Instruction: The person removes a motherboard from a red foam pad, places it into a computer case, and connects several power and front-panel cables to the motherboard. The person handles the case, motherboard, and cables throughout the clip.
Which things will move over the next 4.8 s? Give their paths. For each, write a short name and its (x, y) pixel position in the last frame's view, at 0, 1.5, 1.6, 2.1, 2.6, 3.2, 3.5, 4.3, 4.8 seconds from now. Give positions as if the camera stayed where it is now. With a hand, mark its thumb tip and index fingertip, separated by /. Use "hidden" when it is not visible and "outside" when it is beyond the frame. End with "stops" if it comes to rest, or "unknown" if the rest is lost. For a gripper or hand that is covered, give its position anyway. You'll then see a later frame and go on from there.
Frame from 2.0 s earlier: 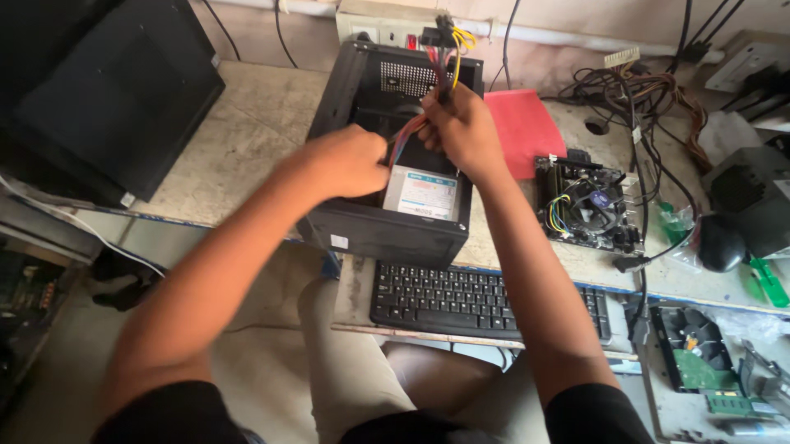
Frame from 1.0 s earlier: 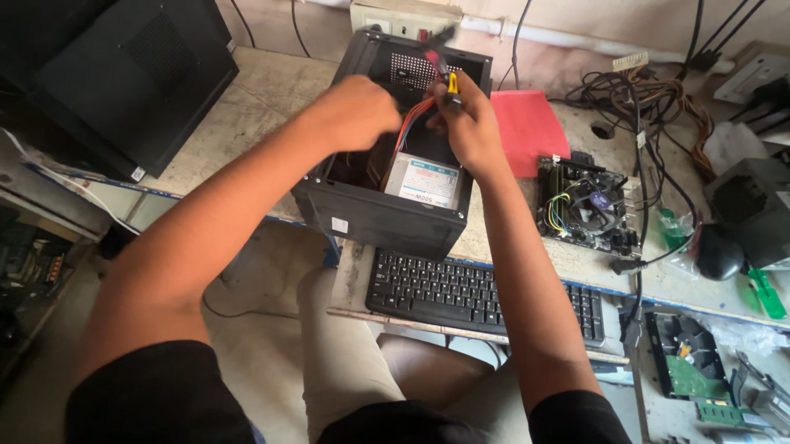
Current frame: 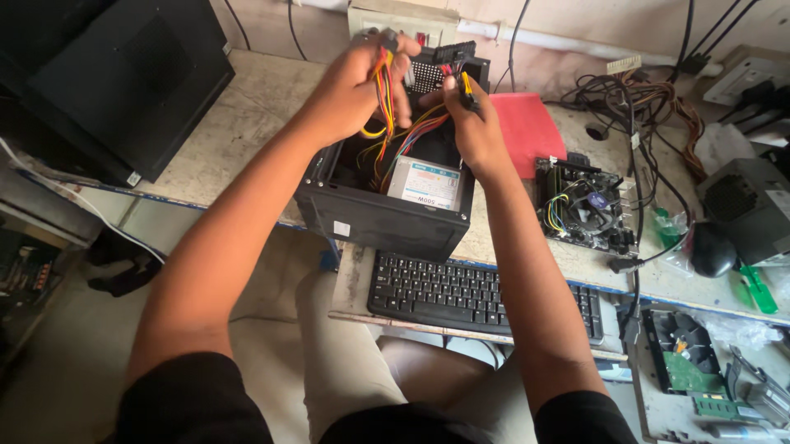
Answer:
motherboard with CPU fan: (586, 207) (586, 207) (586, 207) (586, 207) (583, 201) (582, 203) (581, 204) (497, 130) (472, 159)
multicolored power supply cable bundle: (407, 109) (338, 178) stops
thin black front-panel cables: hidden (428, 118) (425, 126) (429, 35) (466, 87) (457, 37) (447, 57) (440, 15) (442, 42)
left hand: (399, 67)/(407, 50) (412, 147)/(435, 124) (419, 140)/(430, 127) (431, 42)/(422, 60) (455, 92)/(441, 87) (452, 52)/(433, 53) (455, 69)/(449, 71) (440, 31)/(431, 37) (440, 56)/(423, 64)
right hand: (451, 79)/(432, 98) (376, 307)/(362, 297) (421, 288)/(417, 280) (534, 218)/(605, 178) (540, 212)/(606, 187) (575, 230)/(605, 184) (580, 240)/(590, 179) (509, 186)/(487, 83) (485, 223)/(453, 130)

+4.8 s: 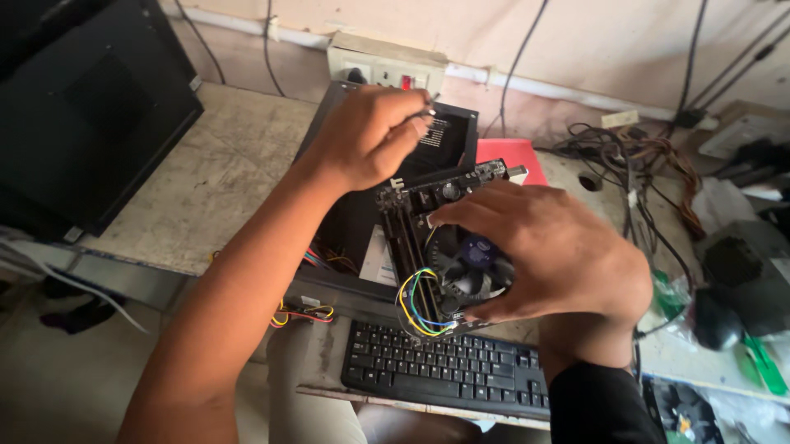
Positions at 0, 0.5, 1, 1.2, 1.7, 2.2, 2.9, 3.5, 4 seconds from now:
motherboard with CPU fan: (459, 249) (444, 253) (452, 243) (453, 241) (455, 223) (457, 229) (449, 220) (450, 208) (453, 207)
thin black front-panel cables: (426, 106) (420, 117) (426, 122) (425, 128) (409, 125) (398, 148) (380, 183) (371, 183) (391, 201)
left hand: (424, 123)/(404, 128) (421, 131)/(400, 132) (423, 137)/(408, 132) (422, 139)/(404, 136) (415, 134)/(402, 131) unknown
right hand: (473, 321)/(437, 212) (485, 314)/(438, 219) (520, 285)/(451, 227) (518, 279)/(461, 231) (520, 243)/(484, 219) (522, 258)/(491, 218) (479, 276)/(453, 178) (506, 250)/(467, 190) (522, 234)/(471, 185)

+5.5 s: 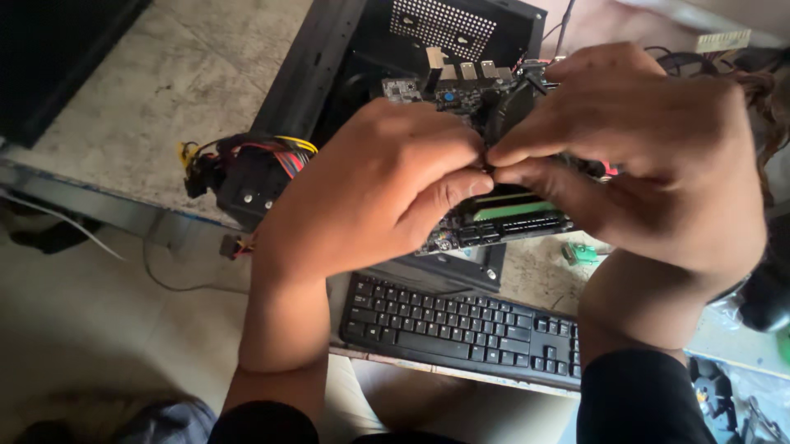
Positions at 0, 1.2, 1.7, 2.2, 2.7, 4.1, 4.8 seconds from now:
thin black front-panel cables: (488, 166) (482, 135) (485, 126) (482, 122) (461, 109) (460, 150) (460, 131)
left hand: (488, 185)/(456, 174) (459, 133)/(455, 102) (459, 134)/(464, 96) (459, 139)/(469, 92) (448, 120)/(448, 136) (466, 151)/(447, 144) (452, 137)/(453, 113)
right hand: (510, 182)/(512, 156) (546, 138)/(551, 127) (529, 135)/(554, 108) (511, 127)/(504, 100) (536, 125)/(504, 119) (498, 169)/(512, 131) (487, 171)/(488, 146)

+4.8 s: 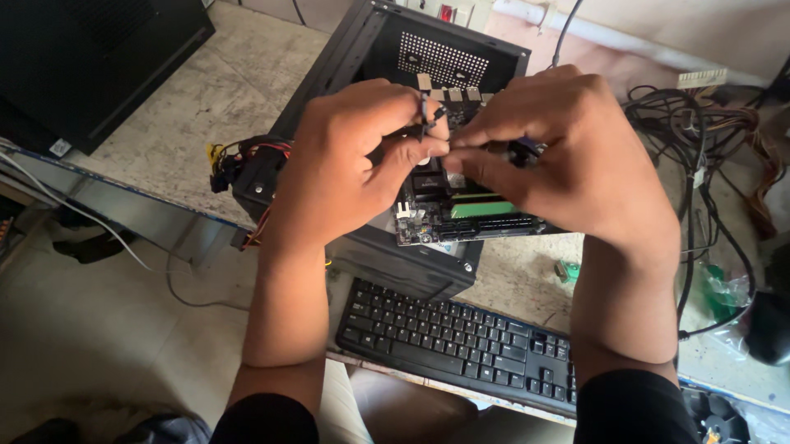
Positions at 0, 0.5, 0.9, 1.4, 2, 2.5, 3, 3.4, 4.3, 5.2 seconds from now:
thin black front-panel cables: (434, 133) (439, 135) (442, 135) (449, 176) (448, 150) (458, 142) (444, 139) (452, 136) (439, 202) (444, 217)
left hand: (429, 139)/(427, 117) (443, 148)/(427, 131) (446, 149)/(429, 115) (438, 192)/(429, 179) (427, 149)/(428, 142) (448, 162)/(438, 141) (425, 154)/(439, 124) (428, 138)/(435, 127) (406, 217)/(420, 196) (416, 226)/(417, 213)
right hand: (459, 168)/(458, 146) (454, 164)/(455, 115) (464, 158)/(455, 135) (460, 214)/(448, 178) (475, 183)/(468, 140) (489, 160)/(527, 114) (457, 148)/(499, 162) (468, 151)/(495, 173) (468, 216)/(451, 187) (467, 234)/(448, 195)

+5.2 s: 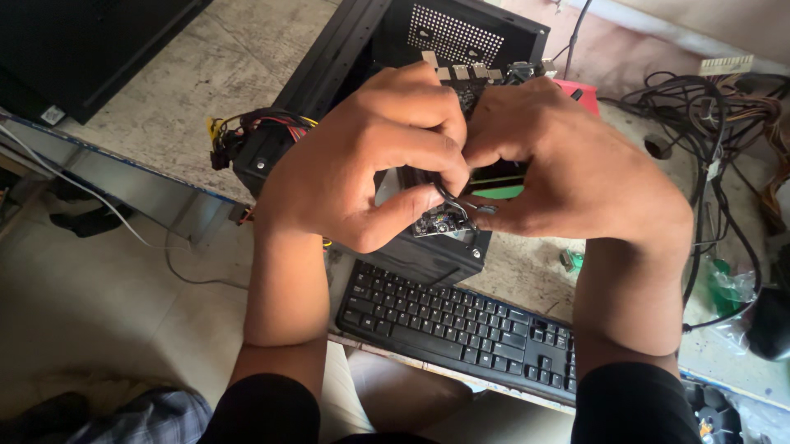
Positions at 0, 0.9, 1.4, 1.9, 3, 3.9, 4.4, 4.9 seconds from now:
thin black front-panel cables: (454, 200) (450, 206) (453, 195) (453, 190) (442, 185) (439, 182) stops
left hand: (426, 208)/(428, 195) (417, 210)/(431, 199) (419, 198)/(433, 176) (422, 195)/(435, 169) (418, 187)/(437, 156) (423, 172)/(415, 142) (424, 184)/(405, 167) (451, 216)/(422, 182)
right hand: (477, 219)/(460, 177) (480, 228)/(457, 193) (499, 232)/(481, 165) (466, 224)/(468, 179) (453, 205)/(483, 175) (450, 211)/(466, 181) (446, 203)/(479, 169) (449, 186)/(478, 162)

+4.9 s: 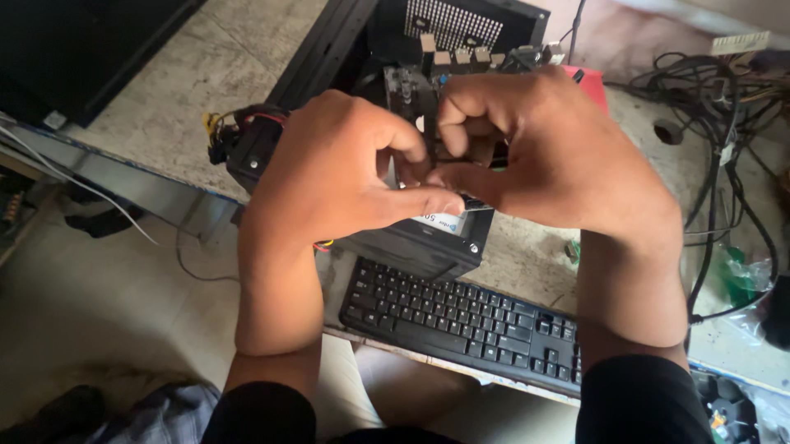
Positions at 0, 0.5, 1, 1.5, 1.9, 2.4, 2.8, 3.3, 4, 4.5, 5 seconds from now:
thin black front-panel cables: (432, 173) (437, 171) (447, 173) (455, 178) (453, 177) (440, 179) (440, 179) (428, 170) (434, 167) (432, 174) (429, 172)
left hand: (446, 211)/(416, 176) (423, 191)/(415, 176) (443, 192)/(426, 176) (454, 188)/(434, 176) (447, 187)/(431, 178) (430, 186)/(419, 176) (432, 187)/(416, 181) (424, 182)/(403, 169) (418, 180)/(413, 168) (419, 180)/(412, 170) (417, 178)/(404, 163)
right hand: (443, 180)/(472, 154) (457, 176)/(461, 156) (472, 184)/(463, 163) (494, 201)/(461, 172) (490, 184)/(466, 165) (468, 192)/(452, 170) (462, 188)/(448, 170) (452, 184)/(440, 168) (455, 161)/(437, 149) (462, 174)/(438, 161) (448, 186)/(455, 162)

